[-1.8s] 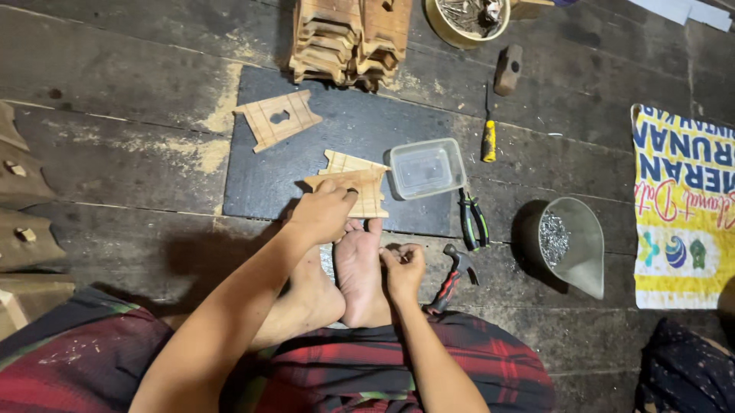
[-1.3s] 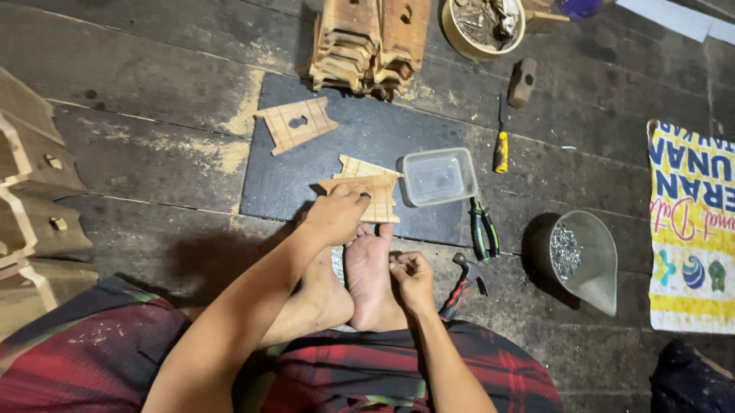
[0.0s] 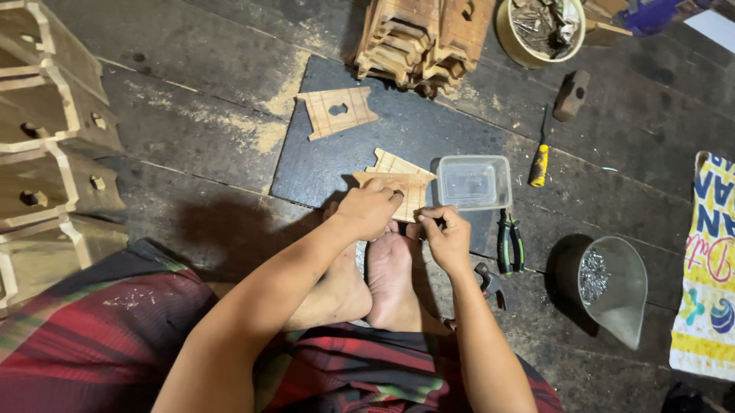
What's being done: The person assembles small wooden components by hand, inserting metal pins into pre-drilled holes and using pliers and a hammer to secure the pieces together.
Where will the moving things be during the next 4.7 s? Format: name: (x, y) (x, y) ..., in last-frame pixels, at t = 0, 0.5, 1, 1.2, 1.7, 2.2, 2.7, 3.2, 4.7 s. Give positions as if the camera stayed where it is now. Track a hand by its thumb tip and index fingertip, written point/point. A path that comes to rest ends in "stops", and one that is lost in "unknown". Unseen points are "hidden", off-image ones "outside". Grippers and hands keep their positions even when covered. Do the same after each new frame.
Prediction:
claw hammer with red and black handle: (483, 287) (483, 287) (483, 287) (483, 287) (477, 295) (502, 285) (437, 255) (452, 251) (432, 250)
right hand: (420, 216)/(423, 213) (419, 216)/(421, 215) (414, 220)/(412, 221) (424, 227)/(437, 214) (465, 291)/(486, 298) (484, 299)/(501, 282) (422, 271)/(433, 241) (439, 274)/(452, 249) (420, 270)/(433, 238)

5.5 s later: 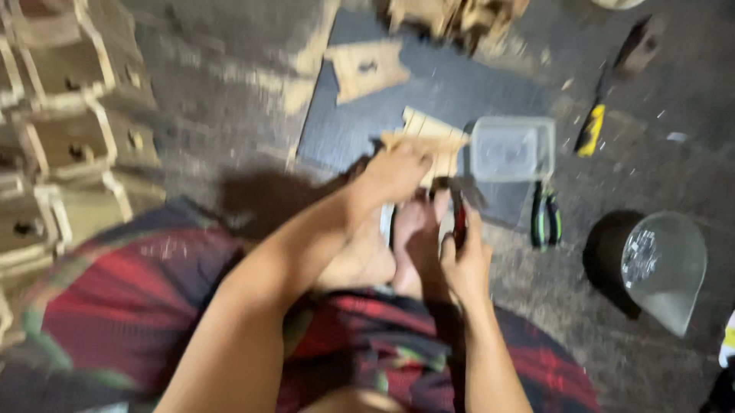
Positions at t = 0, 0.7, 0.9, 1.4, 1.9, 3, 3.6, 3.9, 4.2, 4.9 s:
claw hammer with red and black handle: (459, 210) (460, 211) (468, 219) (464, 216) (428, 231) (417, 224) (484, 221) (460, 207) (460, 206) (469, 208)
left hand: (414, 179)/(427, 164) (413, 183)/(420, 163) (419, 170)/(426, 160) (415, 172)/(417, 171) (394, 180)/(418, 164) (407, 176)/(422, 171) (412, 183)/(423, 159) (413, 181)/(424, 163) (413, 185)/(424, 166) (419, 171)/(422, 167)
right hand: (450, 232)/(465, 197) (450, 237)/(456, 210) (456, 239)/(464, 228) (451, 235)/(459, 237) (435, 267)/(440, 229) (429, 262)/(427, 242) (471, 241)/(490, 207) (457, 234)/(455, 201) (462, 233)/(457, 200) (462, 238)/(465, 211)

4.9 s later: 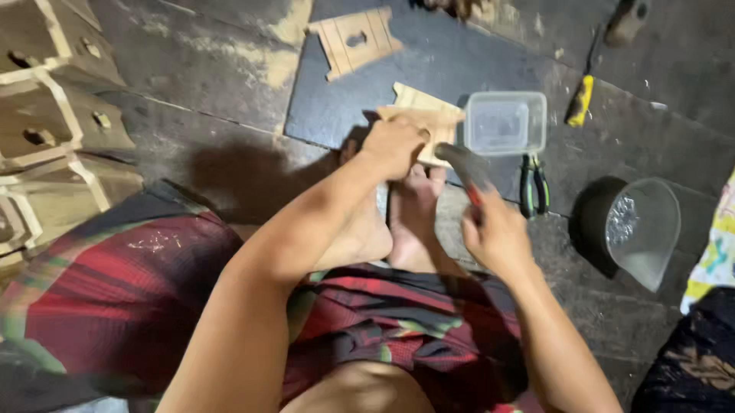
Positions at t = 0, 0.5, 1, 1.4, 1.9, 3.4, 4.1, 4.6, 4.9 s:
claw hammer with red and black handle: (471, 187) (475, 169) (459, 188) (469, 206) (486, 214) (473, 237) stops
partly assembled wooden box with keyhole panel: (423, 128) (430, 103) (423, 127) (422, 134) (424, 132) (415, 131) (414, 133) (416, 136) (422, 138)
small metal nail: hidden hidden hidden hidden hidden hidden hidden (507, 127) (469, 155)
left hand: (421, 149)/(423, 145) (427, 122)/(432, 117) (416, 149)/(422, 142) (422, 145)/(428, 140) (410, 153)/(416, 146) (371, 153)/(375, 139) (373, 158)/(375, 143) (374, 152)/(377, 138) (435, 172)/(440, 146)
right hand: (465, 217)/(469, 190) (468, 200)/(472, 179) (454, 217)/(457, 180) (458, 224)/(468, 206) (478, 240)/(491, 206) (492, 152)/(490, 136) (487, 146)/(488, 136) (517, 130)/(520, 124) (480, 150)/(496, 149)

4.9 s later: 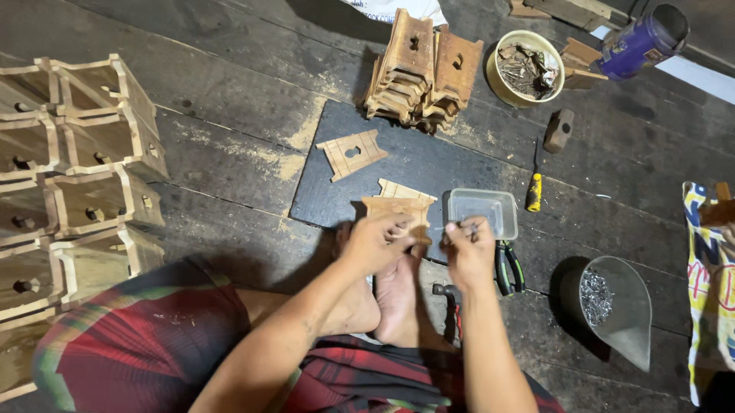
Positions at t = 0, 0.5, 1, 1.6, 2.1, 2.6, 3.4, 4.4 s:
claw hammer with red and black handle: (456, 310) (456, 308) (456, 306) (459, 300) (432, 262) (402, 245) (408, 241) (411, 248)
small metal nail: (440, 228) (414, 242) (373, 217) (372, 219) (371, 223) (372, 224) hidden hidden
left hand: (411, 240)/(413, 220) (405, 231)/(404, 232) (368, 222)/(377, 216) (368, 224)/(373, 219) (366, 231)/(371, 222) (371, 235)/(369, 217) (357, 232)/(356, 233) (360, 231)/(359, 233)
right hand: (447, 225)/(461, 223) (427, 245)/(438, 243) (443, 316)/(466, 307) (450, 317)/(453, 322) (420, 287)/(443, 251) (398, 270)/(401, 242) (399, 265)/(404, 231) (403, 261)/(408, 253)

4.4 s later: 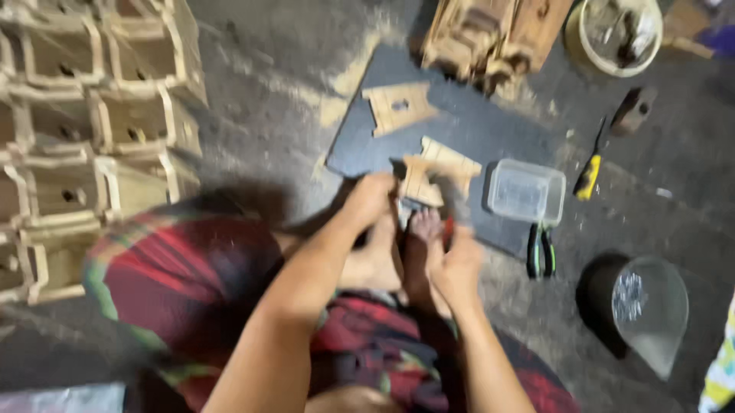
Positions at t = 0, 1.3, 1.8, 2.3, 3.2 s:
claw hammer with red and black handle: (449, 220) (447, 224) (452, 247) (466, 285) (464, 280)
left hand: (395, 195)/(394, 196) (395, 191)/(398, 195) (395, 187)/(397, 191) (426, 177)/(408, 178) (425, 174)/(406, 168)
right hand: (440, 232)/(446, 226) (434, 248)/(441, 233) (447, 267)/(455, 237) (470, 294)/(472, 284) (509, 205)/(514, 199)

